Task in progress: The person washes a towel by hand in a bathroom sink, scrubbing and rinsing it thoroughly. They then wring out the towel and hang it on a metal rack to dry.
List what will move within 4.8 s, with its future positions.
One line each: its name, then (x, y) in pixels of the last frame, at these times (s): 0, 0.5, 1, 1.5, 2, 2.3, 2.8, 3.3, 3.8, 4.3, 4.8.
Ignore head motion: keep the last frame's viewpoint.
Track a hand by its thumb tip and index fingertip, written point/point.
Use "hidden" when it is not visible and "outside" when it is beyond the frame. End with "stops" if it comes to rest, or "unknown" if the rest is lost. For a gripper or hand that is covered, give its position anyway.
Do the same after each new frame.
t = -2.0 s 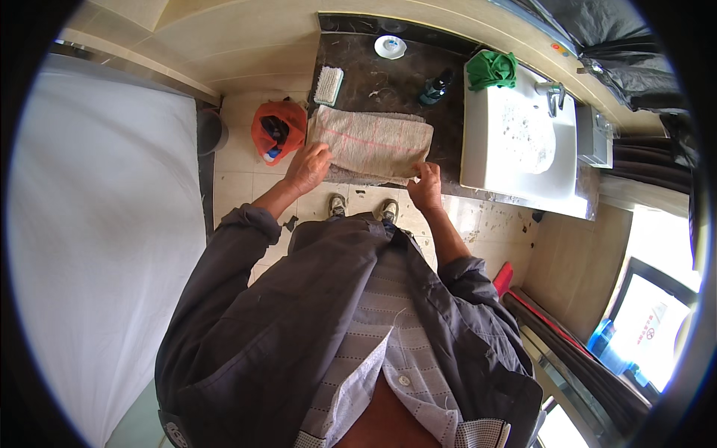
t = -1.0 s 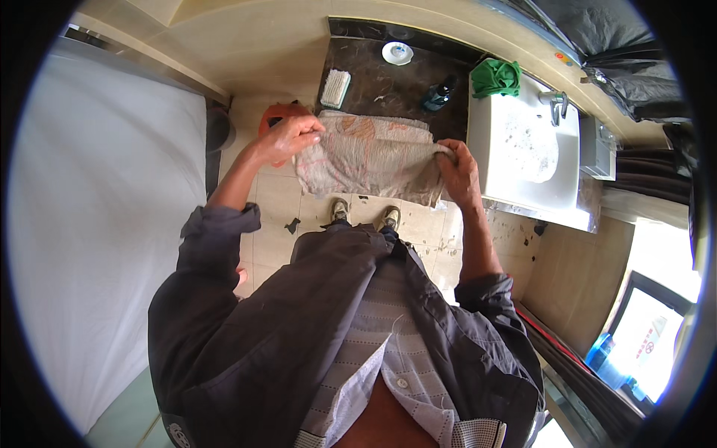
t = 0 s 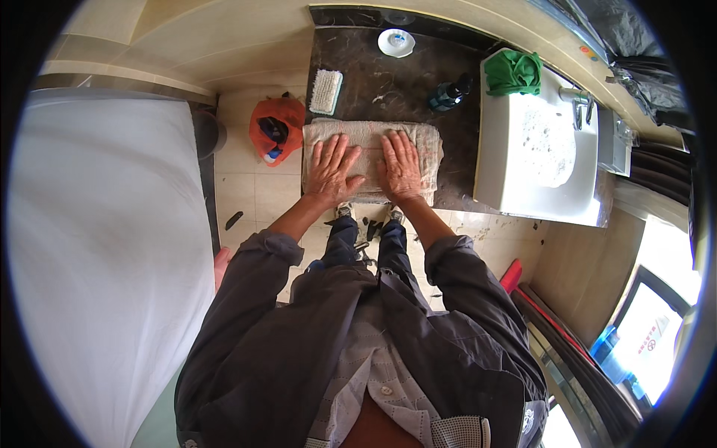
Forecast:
beige towel with pink stripes: (371, 158) (371, 158) (371, 158) (374, 157) (368, 155) (378, 151) (344, 221) (256, 336) (297, 403) outside (391, 443)
left hand: (360, 179)/(357, 148) (335, 175)/(317, 145) (336, 182)/(334, 164) (344, 182)/(342, 180) (333, 166)/(332, 166) (341, 153)/(338, 153) (287, 226)/(286, 216) (287, 376)/(262, 350) (317, 397)/(316, 390) outside/(351, 440) (390, 444)/(389, 437)
right hand: (380, 161)/(385, 137) (435, 179)/(450, 164) (400, 172)/(400, 153) (412, 179)/(411, 169) (409, 166)/(407, 162) (418, 142)/(416, 137) (351, 208)/(342, 209) (240, 323)/(236, 311) (277, 413)/(276, 407) outside/(324, 447) (397, 430)/(390, 431)

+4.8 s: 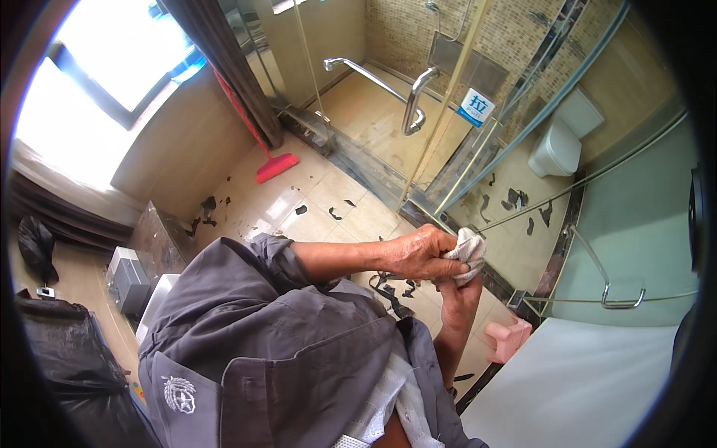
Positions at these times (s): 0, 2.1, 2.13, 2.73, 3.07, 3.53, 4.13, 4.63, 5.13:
beige towel with pink stripes: (466, 253) (321, 107) (318, 106) (278, 115) (278, 111) (267, 99) (287, 126) (287, 133) (295, 128)
glass shower door with chrome handle: (379, 85) (270, 124) (269, 124) (261, 105) stops
left hand: (463, 269)/(459, 264) (200, 147)/(198, 139) (198, 147)/(196, 140) (295, 130)/(283, 124) (266, 133)/(266, 129) (250, 117)/(239, 113) (270, 148)/(268, 139) (265, 157)/(259, 157) (290, 151)/(276, 144)
right hand: (441, 268)/(458, 246) (332, 113)/(328, 100) (328, 111)/(324, 98) (286, 111)/(273, 109) (295, 92)/(278, 93) (273, 71)/(260, 68) (290, 98)/(284, 96) (297, 100)/(297, 97) (299, 86)/(298, 85)

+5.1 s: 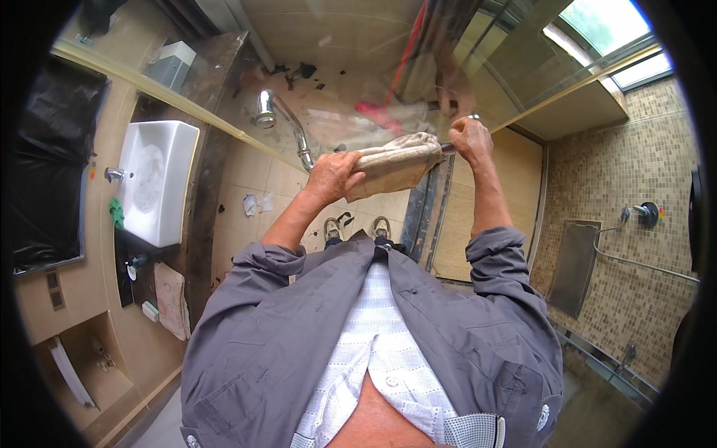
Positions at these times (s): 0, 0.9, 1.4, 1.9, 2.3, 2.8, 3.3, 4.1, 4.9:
beige towel with pink stripes: (392, 164) (383, 170) (392, 172) (394, 159) (394, 167) (396, 163) (388, 164) (362, 179) (362, 179)
left hand: (359, 177)/(358, 155) (318, 189)/(319, 185) (320, 151)/(315, 148) (324, 165)/(328, 154) (323, 161)/(329, 151) (328, 160)/(331, 150) (352, 172)/(356, 156) (234, 253)/(229, 248) (190, 306)/(185, 303)
right hand: (453, 131)/(456, 126) (448, 164)/(444, 160) (468, 138)/(469, 140) (457, 143)/(466, 142) (459, 142)/(467, 143) (459, 139)/(464, 137) (423, 161)/(418, 144) (294, 223)/(292, 216) (183, 282)/(183, 275)

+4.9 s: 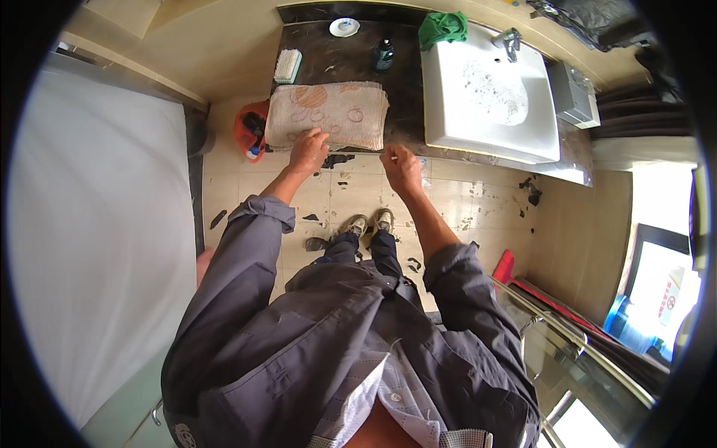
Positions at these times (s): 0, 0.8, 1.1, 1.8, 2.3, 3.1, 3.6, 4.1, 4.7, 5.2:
beige towel with orange pattern: (327, 114) (315, 105) (340, 106) (451, 209) (475, 264) (511, 293) (514, 284) (505, 304) (500, 327) (494, 358)
left hand: (326, 146)/(327, 134) (313, 127)/(308, 113) (305, 112)/(304, 102) (479, 203)/(483, 209) (499, 257)/(495, 257) (483, 305)/(515, 265) (489, 286)/(498, 270) (480, 252)/(479, 254) (497, 308)/(512, 291) (499, 314)/(507, 313)
right hand: (383, 157)/(388, 152) (332, 116)/(336, 112) (382, 87)/(382, 87) (517, 228)/(508, 220) (516, 289)/(521, 289) (550, 300)/(554, 294) (556, 322)/(560, 315) (550, 363)/(559, 354) (523, 376)/(520, 373) (505, 408)/(505, 404)

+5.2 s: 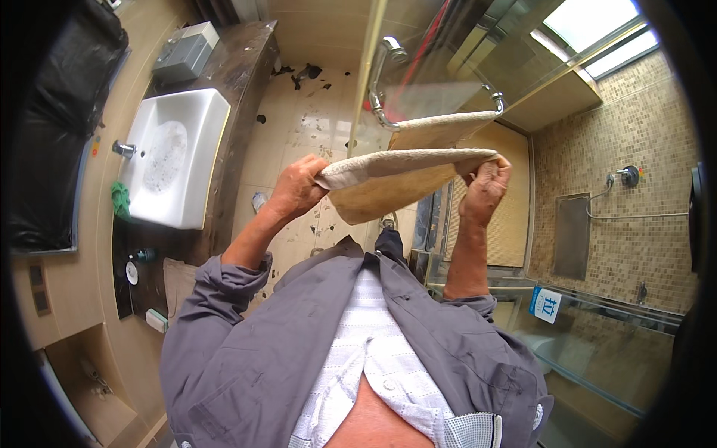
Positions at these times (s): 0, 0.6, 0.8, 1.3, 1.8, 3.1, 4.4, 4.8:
beige towel with orange pattern: (401, 179) (461, 110) (444, 112) (420, 141) stops
left hand: (330, 182)/(331, 171) (428, 80)/(429, 62) (429, 89)/(430, 74) (415, 122)/(408, 110) (409, 140)/(405, 138) (405, 127)/(405, 132) (396, 133)/(396, 134) (392, 134)/(390, 135)
right hand: (492, 158)/(489, 156) (572, 91)/(571, 88) (528, 83)/(526, 82) (480, 106)/(480, 103) (497, 119)/(498, 120) (486, 127)/(487, 127) (497, 111)/(499, 106) (492, 113)/(495, 110)

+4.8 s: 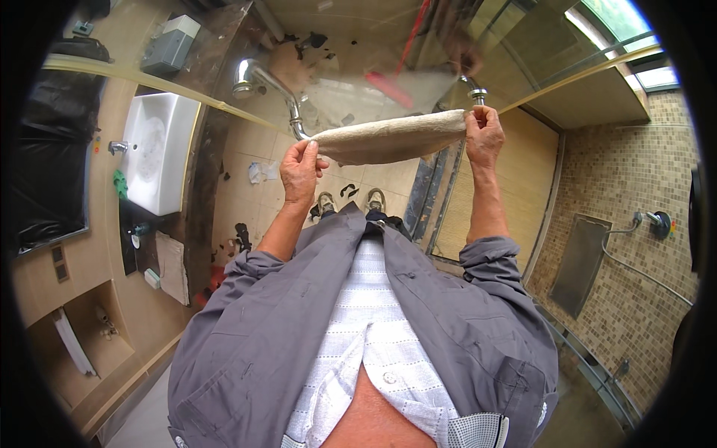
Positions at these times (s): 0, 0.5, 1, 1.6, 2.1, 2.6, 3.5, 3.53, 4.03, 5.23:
beige towel with orange pattern: (390, 138) (390, 136) (414, 125) stops
plain beige towel: (171, 267) (171, 267) (171, 267) (171, 267) (181, 261) (158, 275) (199, 254) (202, 252) (240, 241) (248, 202)
left hand: (314, 145)/(317, 144) (320, 156)/(319, 157) (274, 201)/(275, 196) (180, 272)/(178, 271) (177, 258)/(175, 257) (159, 271)/(158, 270) (214, 292)/(213, 291) (219, 292)/(219, 291) (220, 223)/(243, 227) (255, 211)/(264, 201)
right hand: (468, 113)/(475, 109) (468, 116)/(472, 111) (325, 152)/(324, 145) (218, 242)/(217, 237) (207, 244)/(207, 238) (185, 264)/(186, 259) (212, 226)/(208, 218) (216, 226)/(212, 215) (246, 247)/(235, 223) (268, 218)/(272, 209)

